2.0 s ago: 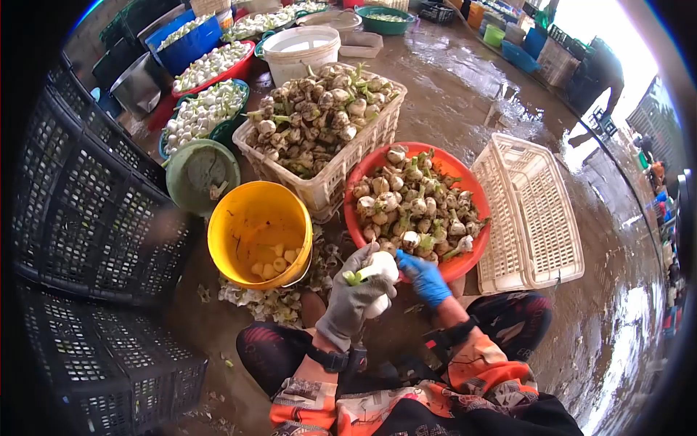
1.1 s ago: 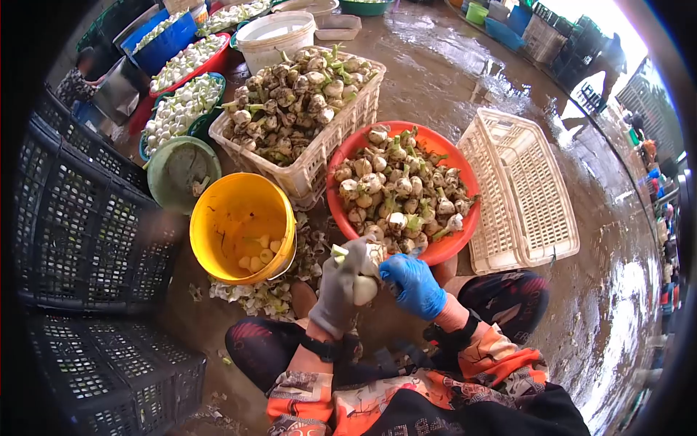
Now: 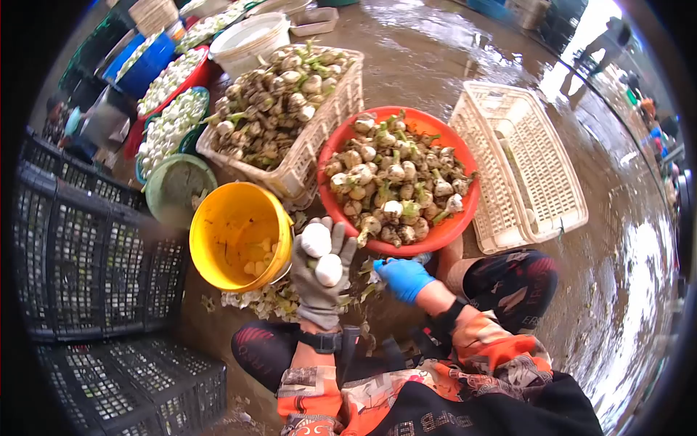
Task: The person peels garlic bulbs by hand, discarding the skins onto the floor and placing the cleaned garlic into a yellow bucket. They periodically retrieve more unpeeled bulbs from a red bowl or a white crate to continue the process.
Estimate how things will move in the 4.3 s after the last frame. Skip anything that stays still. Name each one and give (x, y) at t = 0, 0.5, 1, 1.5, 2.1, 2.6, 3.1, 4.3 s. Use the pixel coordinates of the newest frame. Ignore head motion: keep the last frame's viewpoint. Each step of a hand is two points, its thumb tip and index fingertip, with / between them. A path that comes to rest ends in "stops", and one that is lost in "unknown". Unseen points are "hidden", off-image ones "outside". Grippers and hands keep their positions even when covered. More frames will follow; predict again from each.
white garlic bulb with green stem: (316, 240) (565, 149) hidden hidden hidden hidden hidden hidden
peeled white garlic bulb: (329, 269) (572, 176) hidden hidden hidden hidden hidden hidden
garlic bulb with green stem: hidden hidden hidden (374, 226) (374, 230) (362, 245) (333, 248) (348, 232)
left hand: (295, 240)/(314, 221) (560, 152)/(557, 139) (370, 238)/(365, 232) (390, 235)/(368, 208) (348, 223)/(379, 226) (356, 229)/(361, 213) (306, 220)/(338, 200) (334, 218)/(349, 207)
right hand: (385, 276)/(383, 273) (386, 245)/(381, 238) (419, 193)/(420, 190) (378, 207)/(384, 189) (395, 223)/(391, 203) (414, 223)/(403, 218) (433, 245)/(419, 241) (376, 231)/(372, 228)

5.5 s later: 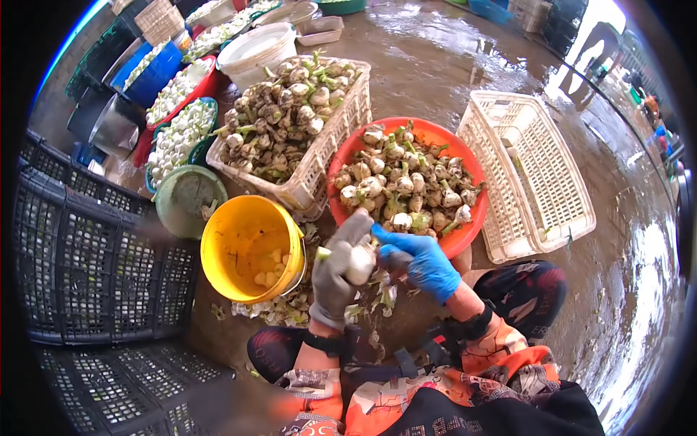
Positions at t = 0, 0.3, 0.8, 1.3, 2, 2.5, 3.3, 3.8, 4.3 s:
garlic bulb with green stem: (357, 264) (366, 267) (343, 268) (391, 253) hidden hidden hidden hidden hidden
large garlic bulb with thick stem: hidden hidden hidden hidden (425, 219) (372, 237) (364, 250) (386, 241) (378, 248)
left hand: (355, 247)/(355, 216) (366, 253)/(367, 228) (319, 242)/(344, 208) (388, 247)/(372, 221) (379, 237)/(383, 232) (382, 244)/(371, 219) (385, 276)/(351, 214) (381, 248)/(359, 213) (405, 265)/(376, 217)
right hand: (387, 251)/(378, 233) (382, 265)/(374, 256) (390, 232)/(380, 228) (385, 266)/(389, 226) (427, 218)/(427, 209) (401, 238)/(397, 226) (398, 239)/(387, 214) (406, 226)/(392, 221) (383, 246)/(380, 221)

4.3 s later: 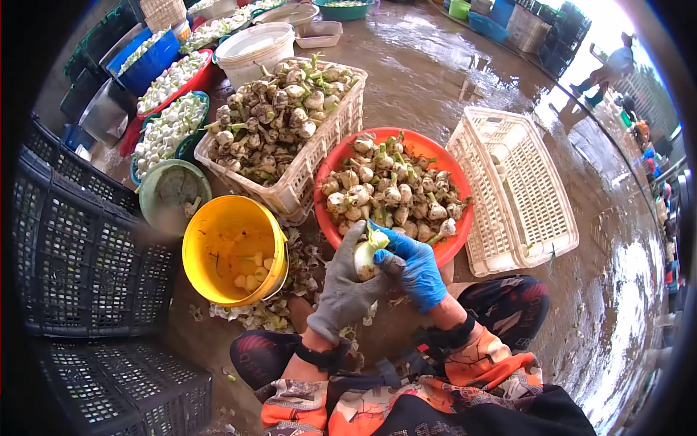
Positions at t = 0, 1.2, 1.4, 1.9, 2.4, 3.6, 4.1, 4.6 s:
large garlic bulb with thick stem: (369, 257) (374, 267) (374, 262) (369, 265) (369, 277) (363, 259) (371, 266) (371, 264)
left hand: (396, 276)/(368, 226) (388, 284)/(379, 238) (394, 280)/(368, 234) (383, 277)/(371, 240) (359, 254)/(368, 232) (375, 276)/(361, 233) (365, 286)/(368, 236) (368, 268)/(361, 231)
right hand: (375, 256)/(371, 231) (401, 251)/(395, 237) (390, 265)/(389, 255) (394, 258)/(394, 254) (383, 270)/(378, 256) (387, 248)/(382, 241) (399, 256)/(394, 225) (398, 267)/(392, 254)

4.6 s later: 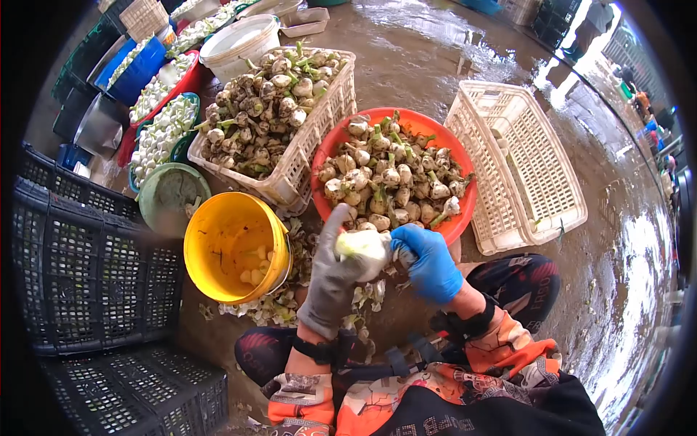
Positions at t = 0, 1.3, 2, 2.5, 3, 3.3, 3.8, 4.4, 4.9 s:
large garlic bulb with thick stem: (367, 252) (364, 252) (360, 246) (360, 247) (367, 257) (371, 242) (374, 273) (349, 241) (348, 241)
left hand: (362, 257)/(355, 217) (385, 262)/(362, 226) (381, 256)/(349, 222) (379, 259)/(348, 223) (348, 251)/(373, 237) (381, 254)/(357, 218) (378, 286)/(377, 233) (354, 244)/(335, 218) (359, 244)/(332, 218)
right hand: (396, 253)/(389, 240) (382, 249)/(370, 233) (382, 246)/(376, 233) (379, 245)/(381, 242) (398, 237)/(384, 223) (384, 236)/(380, 233) (405, 239)/(403, 237) (355, 259)/(357, 226) (367, 241)/(362, 231)

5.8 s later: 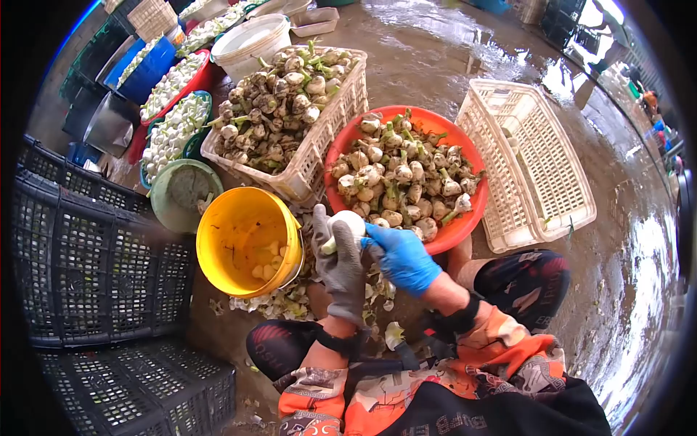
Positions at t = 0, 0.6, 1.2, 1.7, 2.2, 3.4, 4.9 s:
large garlic bulb with thick stem: (345, 229) (355, 232) (351, 235) (538, 150) hidden hidden hidden
small garlic bulb with thin stem: hidden hidden hidden hidden (403, 195) (379, 231) (335, 247)
left hand: (336, 227)/(319, 210) (350, 225)/(339, 212) (340, 229)/(363, 216) (380, 230)/(382, 225) (384, 226)/(382, 219) (350, 216)/(380, 223) (300, 222)/(332, 193)
right hand: (368, 240)/(365, 231) (372, 237)/(376, 240) (391, 256)/(393, 215) (498, 152)/(480, 143) (394, 191)/(395, 183) (404, 223)/(406, 196) (414, 273)/(398, 271)

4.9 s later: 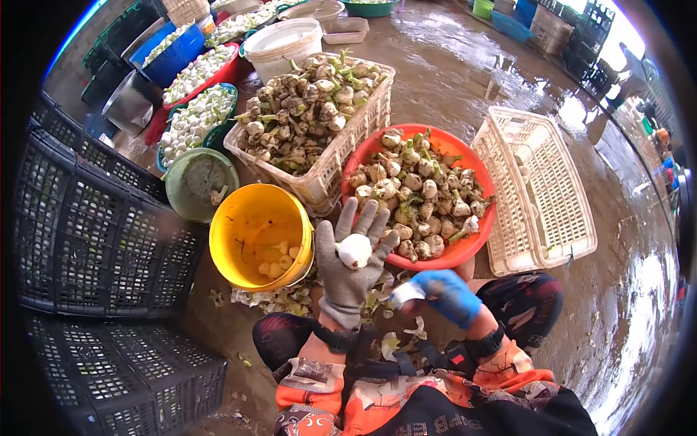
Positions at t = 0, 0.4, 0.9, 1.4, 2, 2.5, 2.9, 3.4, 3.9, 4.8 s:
small garlic bulb with thin stem: (354, 251) (394, 245) (389, 243) (397, 248) (382, 264) (392, 266) hidden hidden hidden hidden
left hand: (324, 223)/(357, 200) (379, 225)/(387, 218) (391, 238)/(394, 235) (402, 246)/(404, 236) (371, 238)/(379, 225) (389, 236)/(399, 229) (411, 250)/(396, 221) (404, 250)/(378, 224) (408, 251)/(381, 222) (389, 242)/(394, 241)
right hand: (423, 283)/(408, 280) (390, 261)/(392, 232) (402, 252)/(406, 250) (409, 245)/(416, 243) (398, 227)/(396, 203) (382, 196)/(379, 188) (400, 227)/(393, 227) (398, 229)/(408, 207) (405, 234)/(404, 216) (407, 252)/(407, 234)

